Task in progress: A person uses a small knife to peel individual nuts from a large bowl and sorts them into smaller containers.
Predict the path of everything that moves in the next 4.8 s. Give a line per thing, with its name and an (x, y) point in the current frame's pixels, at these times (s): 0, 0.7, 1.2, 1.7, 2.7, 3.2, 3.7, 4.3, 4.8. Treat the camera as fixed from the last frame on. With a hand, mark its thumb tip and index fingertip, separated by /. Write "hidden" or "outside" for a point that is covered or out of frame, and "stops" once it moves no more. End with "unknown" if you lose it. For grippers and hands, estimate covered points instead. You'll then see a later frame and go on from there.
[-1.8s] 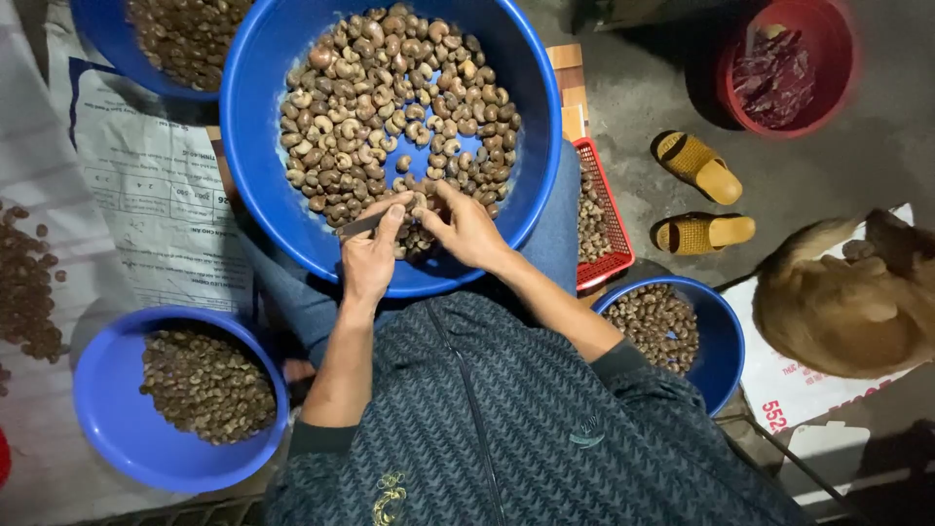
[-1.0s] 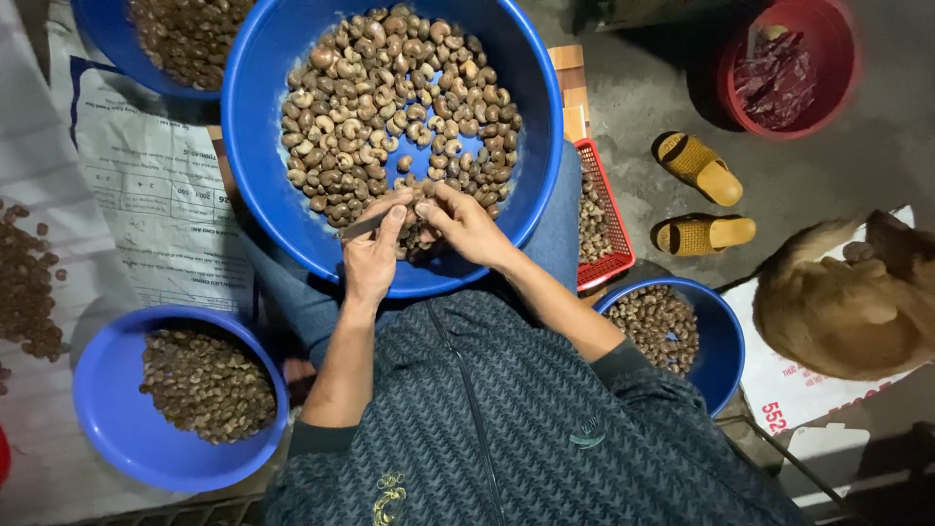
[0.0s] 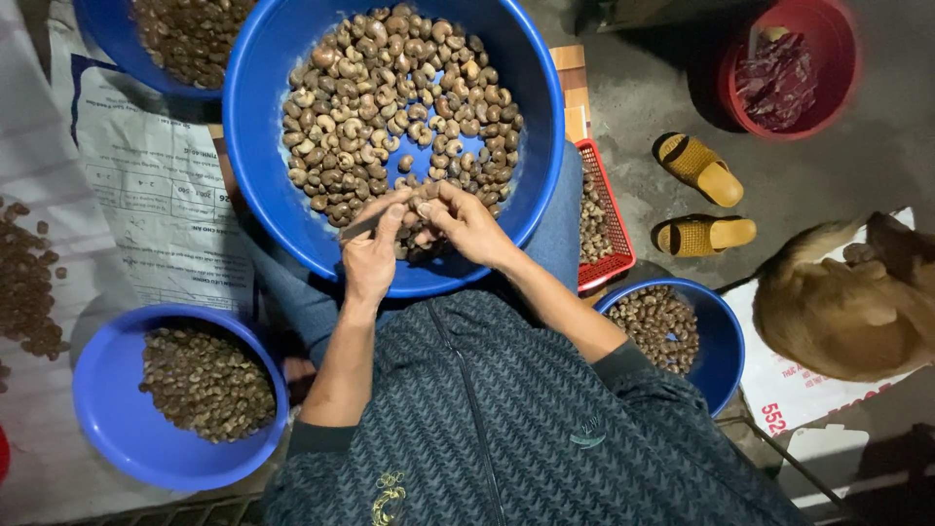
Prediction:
small dark knife: (364, 226) (364, 225) (358, 221) (358, 217) (357, 215) (362, 219) (364, 217) (342, 215) (343, 213)
cashew nut: (422, 206) (426, 198) (469, 181) hidden hidden hidden hidden hidden hidden
left hand: (401, 207)/(407, 194) (399, 206)/(409, 195) (389, 201)/(398, 193) (385, 201)/(395, 191) (386, 198)/(396, 193) (391, 201)/(403, 195) (393, 200)/(404, 193) (358, 193)/(374, 177) (363, 191)/(377, 176)
right hand: (426, 209)/(416, 200) (431, 200)/(418, 191) (474, 186)/(466, 182) (641, 286)/(644, 300) unknown

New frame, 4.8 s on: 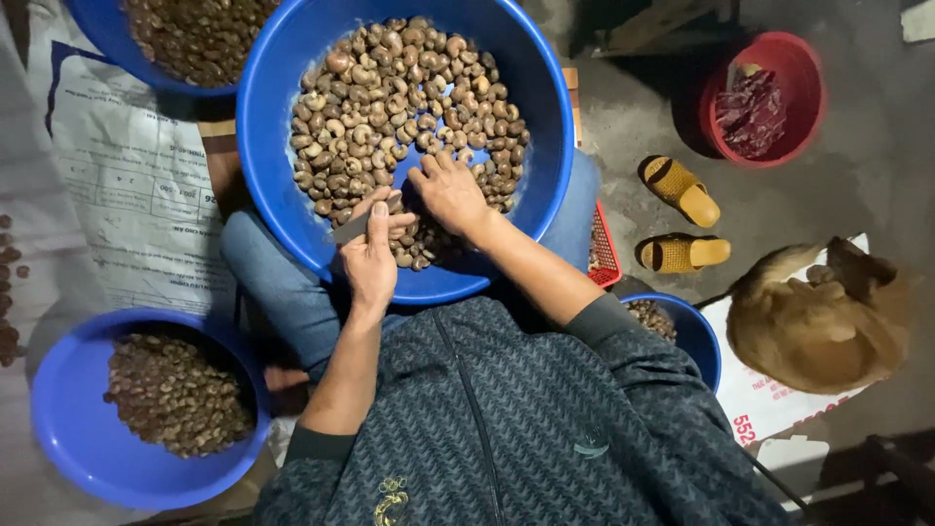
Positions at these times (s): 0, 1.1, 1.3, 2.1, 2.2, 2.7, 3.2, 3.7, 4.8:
small dark knife: (356, 226) (375, 228) (378, 227) (375, 232) (373, 231) (375, 233) (376, 237) (370, 236) (381, 239)
left hand: (379, 205)/(392, 190) (399, 208)/(412, 193) (404, 213)/(417, 196) (402, 218)/(417, 200) (398, 217)/(416, 199) (400, 214)/(415, 196) (409, 218)/(424, 203) (403, 216)/(416, 202) (421, 217)/(427, 200)
right hand: (421, 180)/(421, 179) (422, 215)/(420, 198) (429, 210)/(427, 196) (438, 206)/(436, 190) (438, 207)/(437, 191) (432, 212)/(440, 191) (431, 214)/(441, 197) (431, 212)/(438, 194) (442, 207)/(433, 190)

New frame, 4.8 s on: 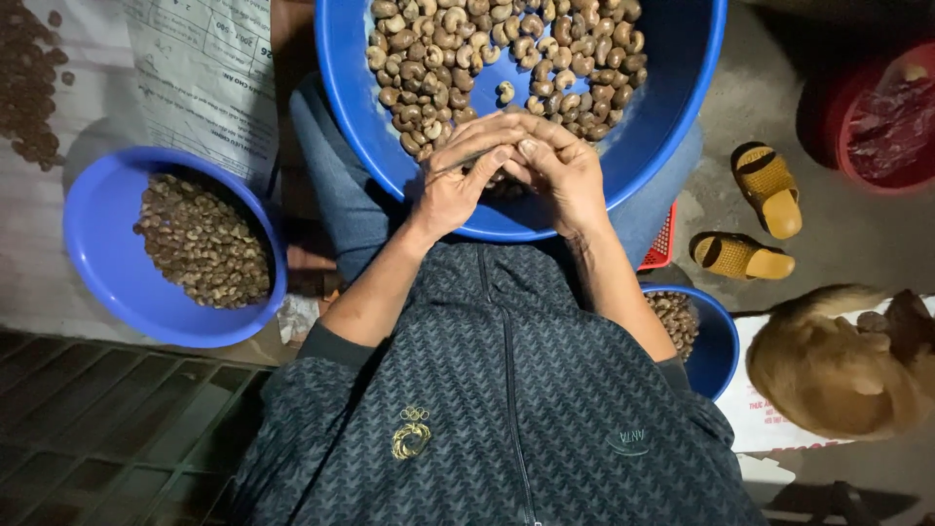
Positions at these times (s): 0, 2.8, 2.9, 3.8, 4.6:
left hand: (509, 149)/(522, 131) (481, 141)/(497, 130) (484, 143)/(493, 126) (472, 131)/(492, 115) (486, 130)/(508, 111)

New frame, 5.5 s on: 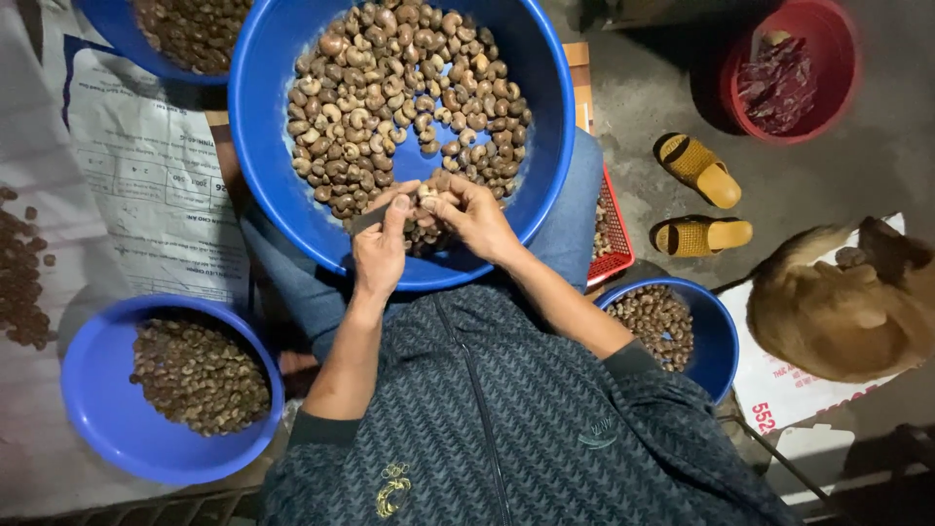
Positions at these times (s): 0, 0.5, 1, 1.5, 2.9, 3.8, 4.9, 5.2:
cashew nut: (427, 193) (426, 193) (428, 190) (434, 187) (424, 187) (470, 186) hidden hidden
left hand: (405, 199)/(419, 186) (397, 198)/(413, 184) (394, 200)/(409, 185) (402, 202)/(414, 189) (403, 199)/(412, 187) (400, 199)/(405, 181) (390, 198)/(404, 184) (389, 202)/(398, 189)
right hand: (426, 201)/(421, 188) (430, 200)/(425, 183) (434, 198)/(425, 178) (432, 196)/(425, 175) (435, 200)/(418, 172) (464, 201)/(458, 165) (538, 136)/(537, 109) (404, 98)/(392, 76)

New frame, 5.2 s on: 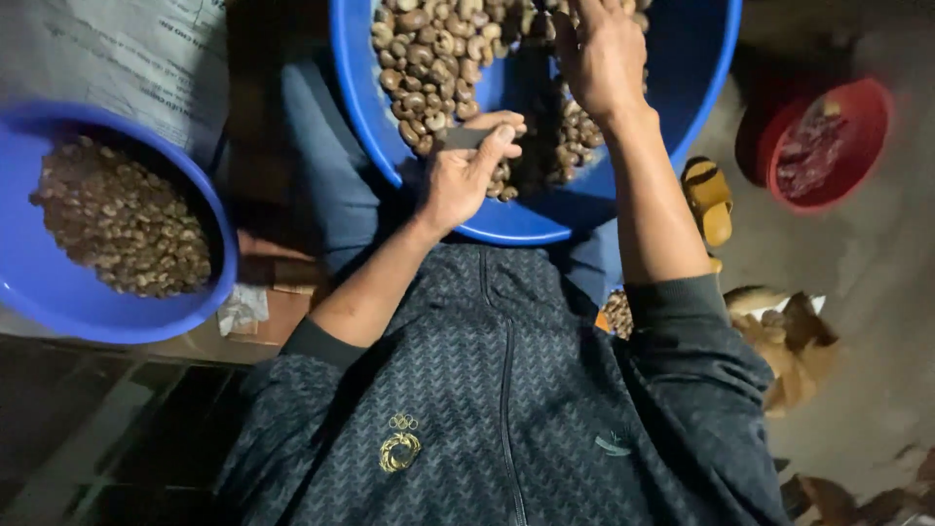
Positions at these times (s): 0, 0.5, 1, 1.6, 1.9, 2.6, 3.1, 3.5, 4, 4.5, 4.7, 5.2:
small dark knife: (469, 137) (457, 137) (481, 151) (482, 141) (468, 138) (481, 147) (478, 145) (481, 151) (474, 148) (485, 162) (482, 162) (475, 156)
cashew nut: hidden (540, 56) (538, 146) (547, 144) (537, 144) (540, 148) (538, 138) (543, 144) (542, 143) (546, 147) stops
left hand: (505, 135)/(515, 124) (496, 130)/(505, 103) (525, 146)/(542, 138) (519, 135)/(534, 127) (514, 131)/(529, 122) (525, 141)/(543, 132) (520, 138)/(545, 124) (530, 147)/(546, 135) (515, 143)/(534, 131) (530, 153)/(551, 139) (528, 152)/(549, 137) (523, 150)/(538, 138)
right hand: (561, 23)/outside (540, 70)/(547, 35) (534, 157)/(545, 135) (547, 153)/(558, 128) (532, 157)/(550, 131) (534, 156)/(551, 136) (537, 153)/(545, 143) (539, 152)/(544, 134) (541, 155)/(538, 144) (541, 157)/(550, 131) (541, 158)/(551, 132) (535, 164)/(549, 139)

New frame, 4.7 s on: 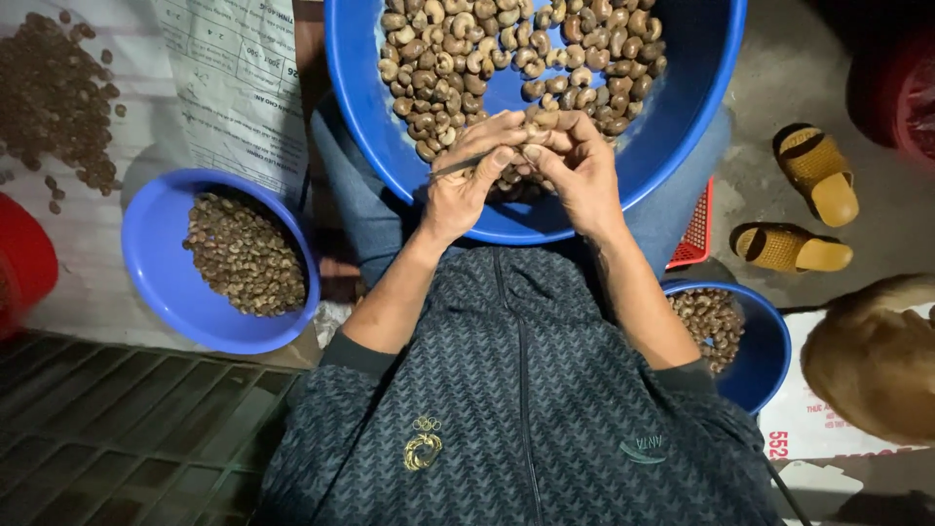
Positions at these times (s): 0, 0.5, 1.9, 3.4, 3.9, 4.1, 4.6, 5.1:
small dark knife: (460, 164) (456, 159) (450, 153) (450, 157) (451, 157) (446, 157) (443, 155) (448, 160)
left hand: (504, 146)/(523, 128) (502, 145)/(516, 131) (488, 142)/(500, 133) (486, 142)/(509, 128) (489, 147)/(505, 135) (485, 143)/(502, 131) (477, 139)/(496, 126) (490, 146)/(507, 133)
right hand: (531, 149)/(538, 121) (524, 157)/(534, 129) (588, 16)/outside (522, 149)/(524, 112) (510, 153)/(514, 116) (508, 156)/(513, 120) (507, 156)/(511, 118) (516, 151)/(519, 116)

